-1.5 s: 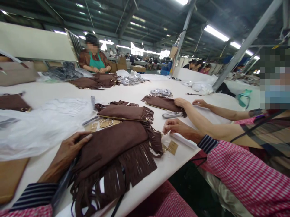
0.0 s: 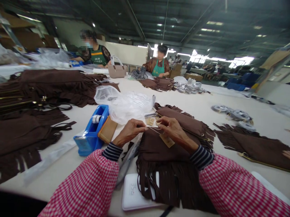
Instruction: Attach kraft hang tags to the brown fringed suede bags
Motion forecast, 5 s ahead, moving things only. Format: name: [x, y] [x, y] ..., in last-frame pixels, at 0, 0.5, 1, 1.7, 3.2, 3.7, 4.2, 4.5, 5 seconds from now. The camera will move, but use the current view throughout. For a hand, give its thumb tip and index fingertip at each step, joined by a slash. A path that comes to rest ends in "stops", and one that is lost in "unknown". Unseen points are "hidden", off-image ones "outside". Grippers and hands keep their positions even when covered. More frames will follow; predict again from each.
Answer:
brown fringed suede bag: [165, 154] [167, 152] [168, 151] [168, 149] [164, 149] stops
kraft hang tag with string: [167, 140] [163, 141] [159, 142] [159, 141] hidden hidden [156, 138] [153, 136] [148, 132]
left hand: [149, 130]/[147, 133] [144, 133]/[141, 134] [134, 130]/[139, 128] [142, 127]/[137, 133] [141, 131]/[139, 126] [142, 131]/[139, 126] [136, 129]/[136, 123] [137, 125]/[135, 120] [144, 128]/[144, 130]
right hand: [157, 127]/[155, 125] [147, 132]/[148, 134] [150, 126]/[153, 130] [150, 127]/[153, 130] [146, 128]/[146, 131] [146, 129]/[146, 131] [147, 127]/[145, 128] [141, 128]/[140, 131] [143, 123]/[143, 128]

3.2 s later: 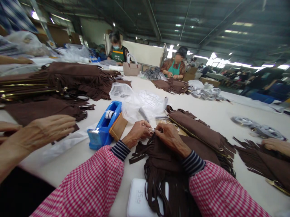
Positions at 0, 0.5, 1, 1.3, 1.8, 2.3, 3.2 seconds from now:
kraft hang tag with string: hidden hidden [167, 143] [164, 141] [159, 136] [160, 134] hidden
left hand: [151, 134]/[150, 127] [153, 133]/[150, 128] [147, 131]/[147, 125] [149, 127]/[147, 121] [155, 131]/[154, 133] [153, 127]/[152, 128] [157, 132]/[158, 132]
right hand: [157, 131]/[157, 134] [156, 132]/[156, 134] [158, 130]/[156, 131] [152, 131]/[151, 133] [155, 126]/[154, 131] [162, 130]/[162, 132] [154, 125]/[155, 125]

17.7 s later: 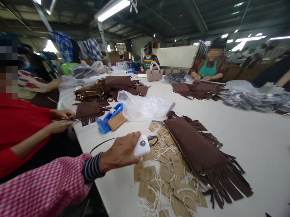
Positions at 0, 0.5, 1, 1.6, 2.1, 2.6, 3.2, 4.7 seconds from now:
white power bank: [138, 146] [144, 143] [124, 141] stops
clear plastic packet: hidden hidden [133, 215] [128, 149] [133, 151] [137, 156] [156, 145] [153, 144]
bundle of white plastic tag fasteners: hidden hidden outside [127, 166] [129, 164] [135, 170] [141, 171] [152, 189]
left hand: [138, 156]/[141, 139] [146, 152]/[147, 139] [131, 159]/[144, 161] [135, 134]/[136, 141] [133, 127]/[134, 133] [154, 124]/[150, 130] [149, 116]/[155, 125] [142, 167]/[148, 156]

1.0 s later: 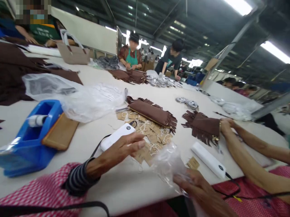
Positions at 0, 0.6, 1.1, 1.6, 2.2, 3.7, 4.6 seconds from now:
clear plastic packet: [169, 168] [127, 141] [133, 139] [149, 134] [148, 122] [154, 118] [150, 128]
bundle of white plastic tag fasteners: [179, 176] [138, 154] [139, 151] [149, 147] [148, 147] [165, 146] [194, 187]
left hand: [145, 141]/[148, 138] [127, 122]/[127, 130] [120, 117]/[121, 124] [159, 98]/[151, 106] [131, 99]/[135, 108] [158, 137]/[156, 128] [155, 135]/[150, 139]
right hand: [174, 181]/[170, 183] [127, 150]/[134, 155] [130, 157]/[127, 144] [147, 148]/[142, 129] [145, 138]/[142, 132] [153, 146]/[157, 144] [180, 176]/[177, 180]

